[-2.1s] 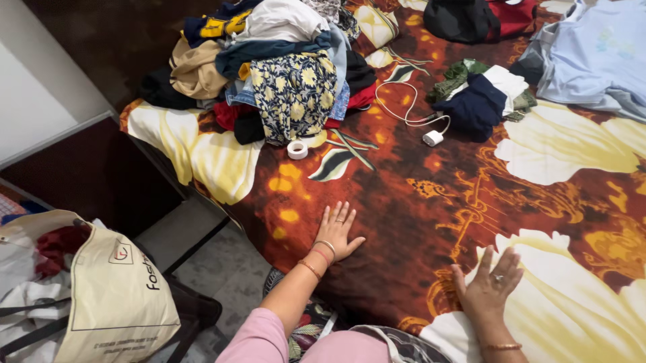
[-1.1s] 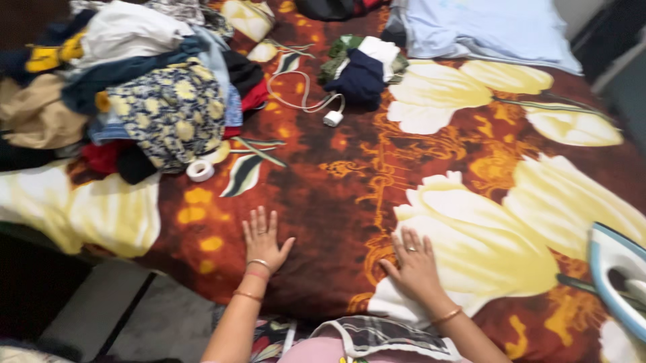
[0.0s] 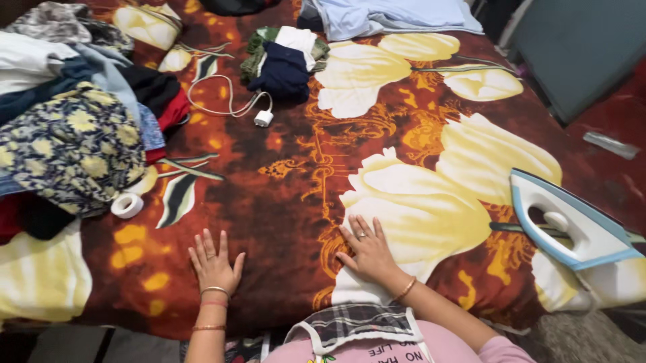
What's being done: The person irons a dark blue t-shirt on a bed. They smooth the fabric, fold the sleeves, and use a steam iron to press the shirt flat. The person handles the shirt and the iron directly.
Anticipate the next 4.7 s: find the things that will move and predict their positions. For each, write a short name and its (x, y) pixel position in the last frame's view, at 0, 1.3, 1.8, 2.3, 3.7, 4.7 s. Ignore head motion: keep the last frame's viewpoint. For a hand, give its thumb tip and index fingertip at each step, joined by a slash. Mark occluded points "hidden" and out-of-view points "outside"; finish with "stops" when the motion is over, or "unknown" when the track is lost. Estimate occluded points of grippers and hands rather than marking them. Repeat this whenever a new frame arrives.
dark blue t-shirt: (282, 72) (282, 72) (278, 84) (276, 74) (313, 218) (252, 233)
left hand: (242, 253)/(221, 233) (286, 109)/(288, 97) (288, 124)/(287, 114) (284, 100)/(285, 98) (341, 279)/(339, 247) (199, 168)/(192, 169)
right hand: (339, 255)/(343, 225) (382, 214)/(386, 190) (386, 223)/(391, 200) (387, 223)/(391, 200) (340, 199)/(336, 178) (395, 195)/(380, 193)

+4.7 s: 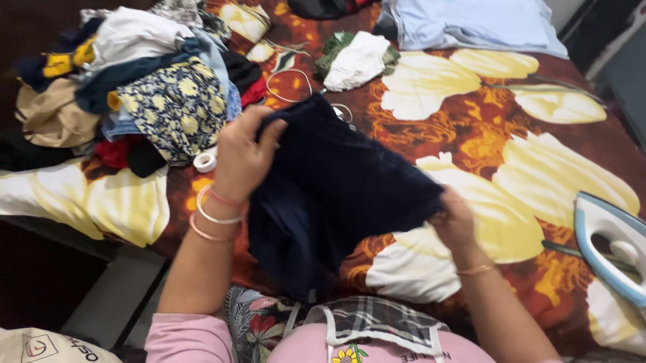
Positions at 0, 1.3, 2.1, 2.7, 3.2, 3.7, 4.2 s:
dark blue t-shirt: (328, 187) (358, 182) (358, 193) (361, 193) (366, 196) (377, 189) (387, 200)
left hand: (285, 121)/(277, 122) (346, 182)/(348, 180) (416, 255)/(415, 245) (409, 250)/(407, 251) (375, 238)/(368, 219) (416, 225)/(420, 220) (413, 287)/(422, 267)
right hand: (447, 195)/(431, 191) (445, 232)/(454, 216) (417, 260)/(419, 254) (416, 263)/(415, 262) (473, 248)/(464, 241) (420, 264)/(418, 253) (389, 189)/(386, 180)

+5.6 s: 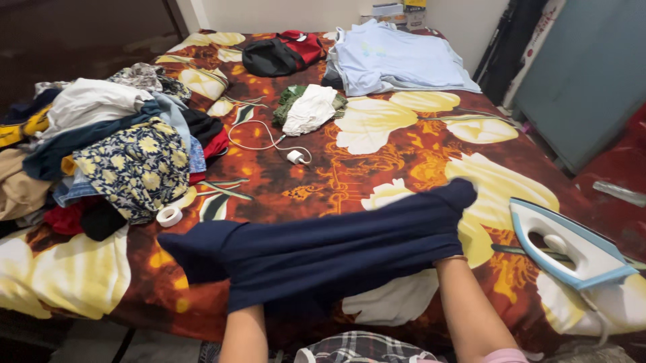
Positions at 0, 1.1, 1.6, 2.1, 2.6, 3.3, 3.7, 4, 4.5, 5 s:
dark blue t-shirt: (328, 252) (351, 228) (356, 202) (346, 190) (351, 194) (353, 215) (350, 219) (354, 218) (355, 219) (343, 206)
left hand: (259, 224)/(271, 219) (200, 200)/(212, 182) (223, 142)/(233, 137) (304, 270)/(302, 244) (286, 254)/(283, 257) (261, 330)/(269, 319) (258, 331)/(260, 306) (257, 326)/(260, 306) (255, 320)/(259, 306) (226, 271)/(224, 263)
right hand: (418, 192)/(402, 188) (507, 195)/(498, 196) (487, 123)/(467, 126) (401, 272)/(398, 250) (463, 237)/(468, 233) (490, 284)/(478, 270) (342, 286)/(340, 277) (338, 289)/(339, 285) (351, 279)/(350, 281) (427, 257)/(415, 244)

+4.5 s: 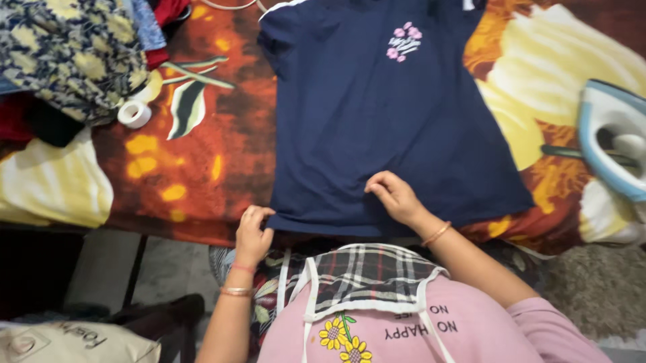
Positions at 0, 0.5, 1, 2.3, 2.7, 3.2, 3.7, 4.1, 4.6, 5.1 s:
dark blue t-shirt: (382, 116) (370, 100) (383, 176) (395, 199) (394, 208) (390, 22) (361, 163) (409, 172) (384, 120) (379, 132)
left hand: (268, 226)/(271, 213) (228, 182)/(224, 174) (253, 242)/(253, 223) (246, 159)/(254, 147) (266, 169)/(269, 153) (225, 45)/outside (255, 214)/(247, 184) (175, 215)/(123, 161) (274, 91)/(250, 52) (272, 152)/(276, 151)
right hand: (373, 189)/(370, 190) (471, 170)/(460, 156) (512, 222)/(501, 205) (642, 118)/(636, 98) (575, 129)/(561, 112) (597, 19)/outside (487, 185)/(478, 168) outside (534, 42)/(546, 22) (484, 148)/(485, 129)

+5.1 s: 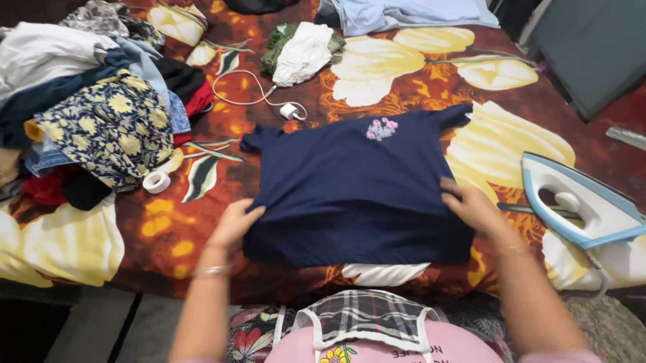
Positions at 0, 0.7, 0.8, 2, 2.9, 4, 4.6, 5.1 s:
dark blue t-shirt: (355, 190) (364, 245) (358, 252) (353, 262) (331, 259) (327, 250) stops
left hand: (263, 211)/(267, 210) (278, 214)/(261, 212) (238, 225)/(232, 223) (341, 202)/(334, 197) (315, 209)/(310, 208) (388, 235)/(385, 210) (382, 238)/(395, 220) (383, 238)/(394, 220)
right hand: (445, 199)/(443, 184) (445, 226)/(459, 221) (443, 238)/(450, 232) (435, 211)/(443, 210) (409, 196)/(401, 196) (411, 212)/(407, 207) (416, 220)/(411, 216) (416, 219)/(424, 226)

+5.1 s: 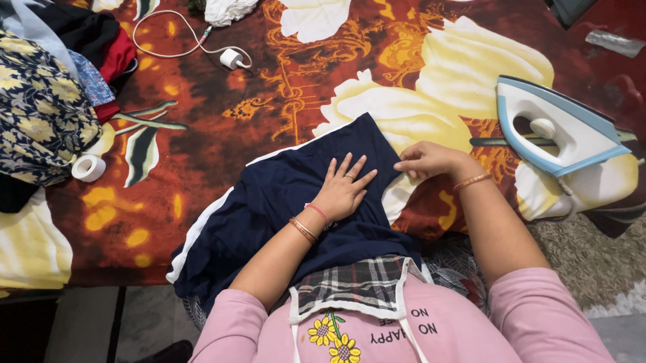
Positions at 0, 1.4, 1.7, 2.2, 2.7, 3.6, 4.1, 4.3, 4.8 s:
left hand: (364, 193)/(375, 173) (380, 237)/(387, 207) (304, 160)/(299, 154) (288, 173)/(272, 163) (349, 186)/(338, 156) (303, 201)/(288, 169) (302, 155)/(294, 154) (340, 169)/(344, 157) (357, 190)/(345, 154)
right hand: (398, 169)/(407, 175) (343, 168)/(333, 151) (338, 171)/(336, 147) (334, 174)/(335, 143) (375, 138)/(374, 128) (338, 174)/(340, 143) (354, 165)/(356, 147) (352, 173)/(348, 153) (363, 162)/(363, 137)

